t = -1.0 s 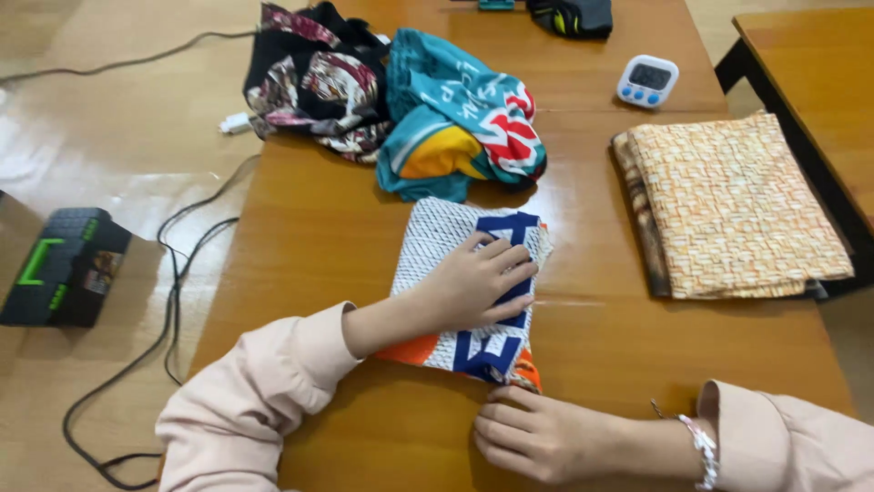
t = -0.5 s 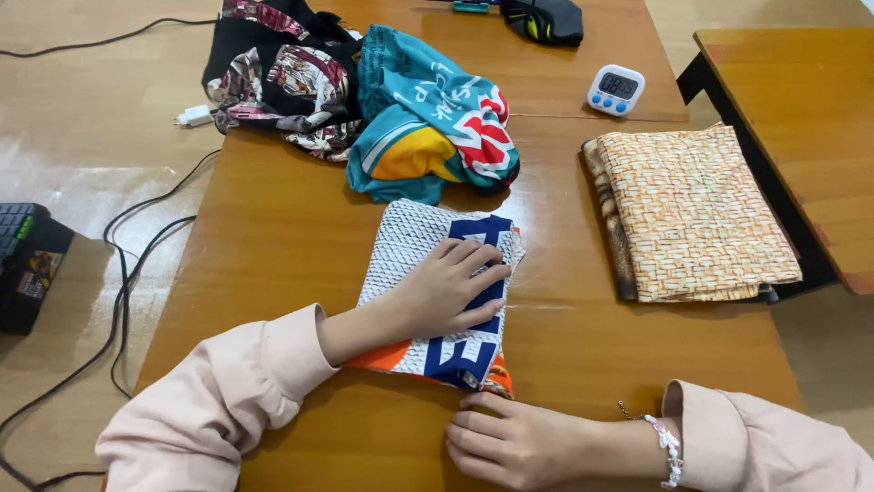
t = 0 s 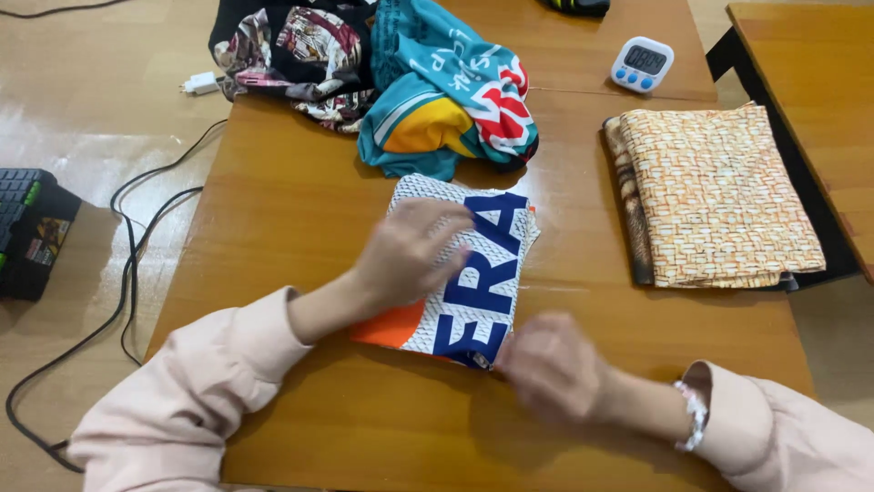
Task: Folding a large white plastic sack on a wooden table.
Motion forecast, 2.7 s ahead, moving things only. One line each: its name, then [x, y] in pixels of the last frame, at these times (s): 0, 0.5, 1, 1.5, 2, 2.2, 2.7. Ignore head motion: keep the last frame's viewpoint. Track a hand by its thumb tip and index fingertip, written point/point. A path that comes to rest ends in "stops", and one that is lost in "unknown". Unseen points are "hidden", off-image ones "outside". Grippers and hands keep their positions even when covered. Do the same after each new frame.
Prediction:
folded white sack with blue letters and orange patch: [448, 273] [448, 273] [446, 268] [481, 303] [476, 327] [473, 323] [485, 282]
left hand: [463, 249]/[463, 228] [383, 221]/[374, 215] [421, 274]/[393, 208] [435, 323]/[412, 247] [418, 346]/[394, 241] [416, 324]/[397, 227] [428, 283]/[402, 230]
right hand: [518, 367]/[512, 356] [530, 263]/[533, 250] [528, 267]/[529, 247] [560, 273]/[532, 233] [569, 305]/[505, 292] [570, 307]/[498, 302] [525, 275]/[538, 210]

